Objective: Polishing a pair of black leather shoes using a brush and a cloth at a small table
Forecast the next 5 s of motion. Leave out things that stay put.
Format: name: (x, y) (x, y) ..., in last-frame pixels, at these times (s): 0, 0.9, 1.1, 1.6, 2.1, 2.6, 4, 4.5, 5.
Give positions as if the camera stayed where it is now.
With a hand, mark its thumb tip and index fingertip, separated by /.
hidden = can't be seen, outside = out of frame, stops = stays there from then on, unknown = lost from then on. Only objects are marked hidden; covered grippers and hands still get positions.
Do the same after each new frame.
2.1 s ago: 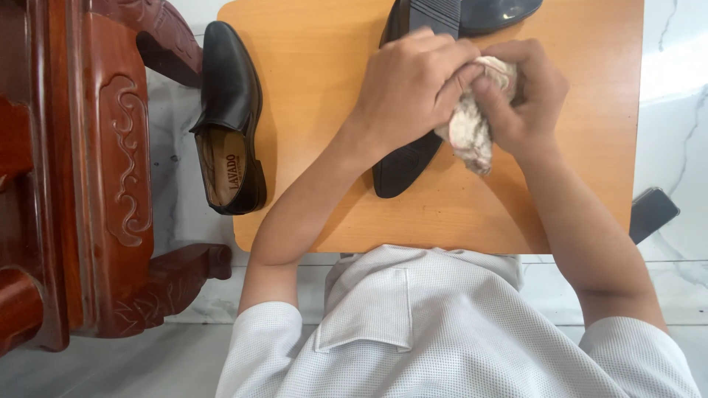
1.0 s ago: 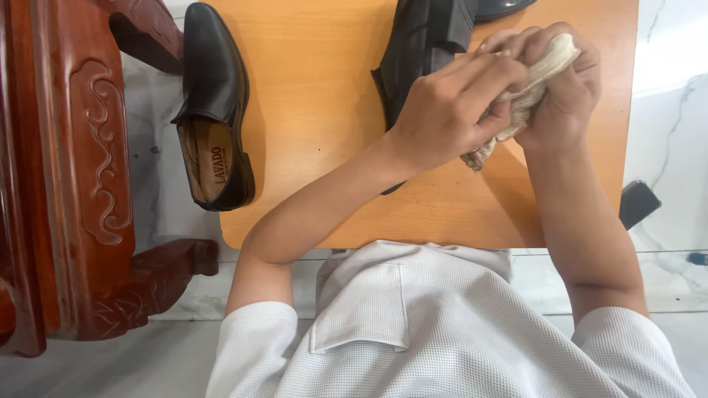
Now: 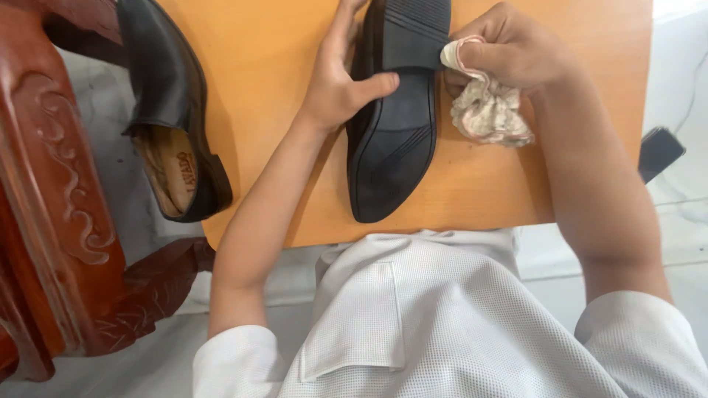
black leather shoe: (398, 105) (384, 117) (380, 118) stops
crumpled off-white cloth: (485, 105) (460, 118) (459, 120) (457, 120) (451, 120) (455, 122) (449, 122) (450, 121) (453, 115)
left hand: (397, 84)/outside (381, 88)/(366, 24) (380, 88)/(368, 28) (378, 87)/(370, 31) (372, 84)/(373, 44) (373, 88)/(372, 47) stops
right hand: (460, 59)/(468, 76) (438, 76)/(436, 91) (437, 80)/(434, 93) (440, 79)/(459, 92) (439, 79)/(435, 90) (442, 83)/(448, 90) (445, 81)/(446, 88) (441, 75)/(449, 87) (452, 71)/(437, 70)

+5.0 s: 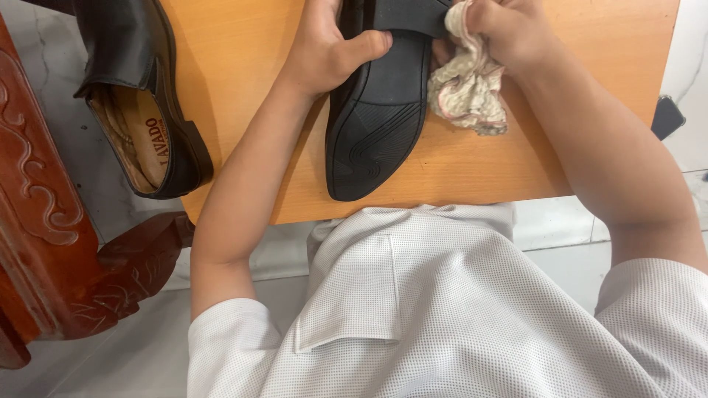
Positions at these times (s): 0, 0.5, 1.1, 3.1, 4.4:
black leather shoe: (385, 77) (387, 75) (387, 79) hidden (404, 43)
crumpled off-white cloth: (467, 80) (468, 82) (474, 83) (474, 104) (505, 125)
right hand: (470, 27)/(452, 25) (463, 26)/(455, 33) (474, 35)/(456, 27) (455, 63)/(460, 68) (533, 89)/(507, 109)

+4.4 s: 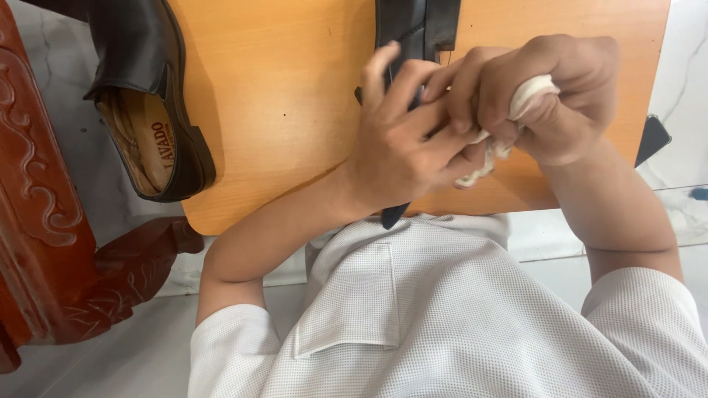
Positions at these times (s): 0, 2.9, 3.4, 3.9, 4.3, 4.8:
black leather shoe: (407, 50) (394, 97) (394, 98) (387, 100) stops
crumpled off-white cloth: (503, 133) hidden hidden hidden (490, 110) (483, 109)
left hand: (486, 131)/(473, 126) (413, 55)/(408, 52) (413, 59)/(400, 56) (406, 65)/(395, 39) (404, 76)/(414, 16) (405, 73)/(412, 13)

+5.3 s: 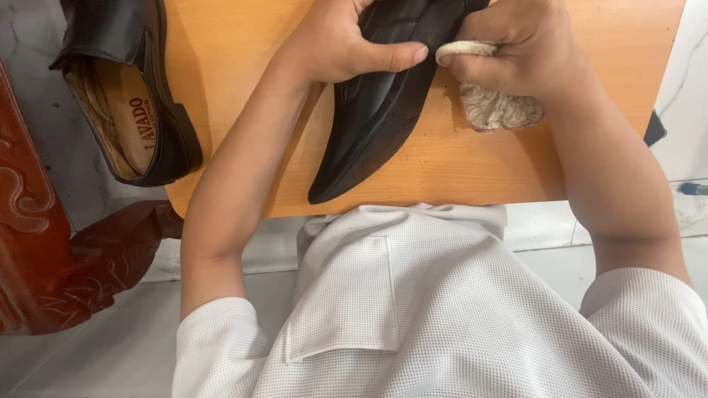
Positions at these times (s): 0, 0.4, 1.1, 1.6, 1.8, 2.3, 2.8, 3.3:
black leather shoe: (387, 82) (390, 83) (391, 79) (391, 79) (391, 80) (393, 80) (396, 76) (399, 72)
crumpled off-white cloth: (496, 102) (495, 103) (493, 95) (496, 97) (495, 96) (489, 96) (488, 89) (480, 93)
left hand: (416, 57)/(417, 12) (416, 62)/(417, 14) (413, 53)/(406, 14) (415, 53)/(402, 24) (415, 53)/(404, 20) (418, 57)/(418, 6) (419, 53)/outside (418, 58)/outside
right hand: (444, 57)/(462, 58) (447, 62)/(462, 62) (451, 46)/(464, 49) (449, 56)/(466, 55) (452, 50)/(465, 52) (447, 40)/(464, 48) (456, 30)/(472, 44) (450, 37)/(460, 42)

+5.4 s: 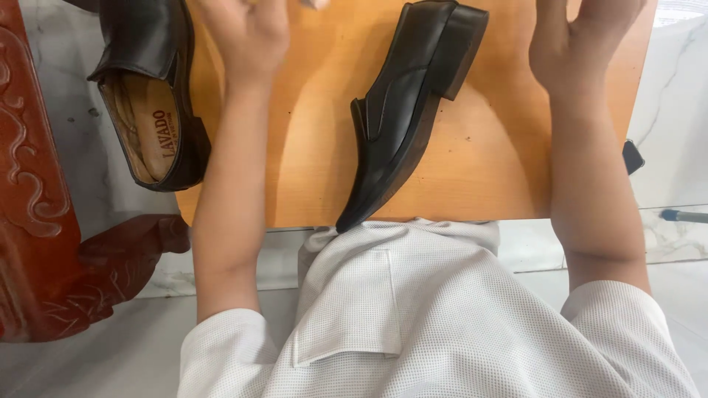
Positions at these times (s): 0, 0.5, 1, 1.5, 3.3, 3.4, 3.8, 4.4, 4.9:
black leather shoe: (405, 105) (407, 101) (375, 90) (383, 83) (391, 109) (390, 109) (394, 105) (395, 104) (389, 105)
black oval shoe brush: hidden hidden hidden (469, 25) (450, 53) (441, 68) (459, 32) (470, 27) (445, 78)

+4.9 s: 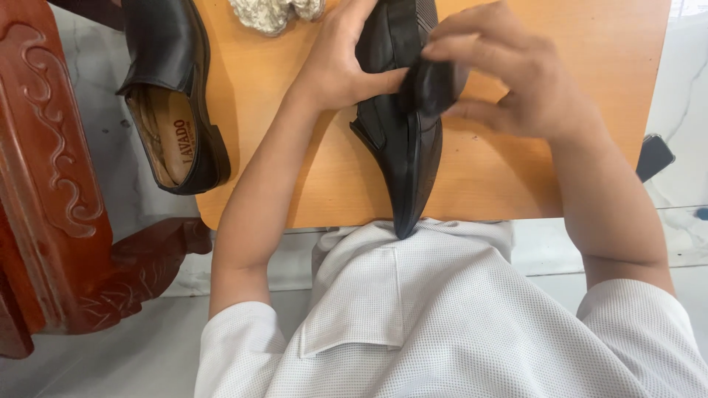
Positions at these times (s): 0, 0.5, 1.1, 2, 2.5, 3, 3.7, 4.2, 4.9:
black leather shoe: (396, 111) (404, 107) (399, 109) (393, 124) (403, 131) (406, 112) (401, 88) (402, 86) (400, 75)
black oval shoe brush: (435, 84) (450, 47) (455, 28) (455, 12) (489, 0) (482, 37) outside outside outside
left hand: (412, 76)/outside (415, 72)/outside (410, 68)/outside (360, 77)/outside (377, 75)/outside (408, 93)/outside (401, 56)/(408, 6) (405, 52)/outside (396, 46)/outside
right hand: (436, 112)/(432, 58) (453, 85)/(452, 5) (450, 71)/outside (432, 43)/outside (475, 34)/outside (463, 86)/outside outside outside outside

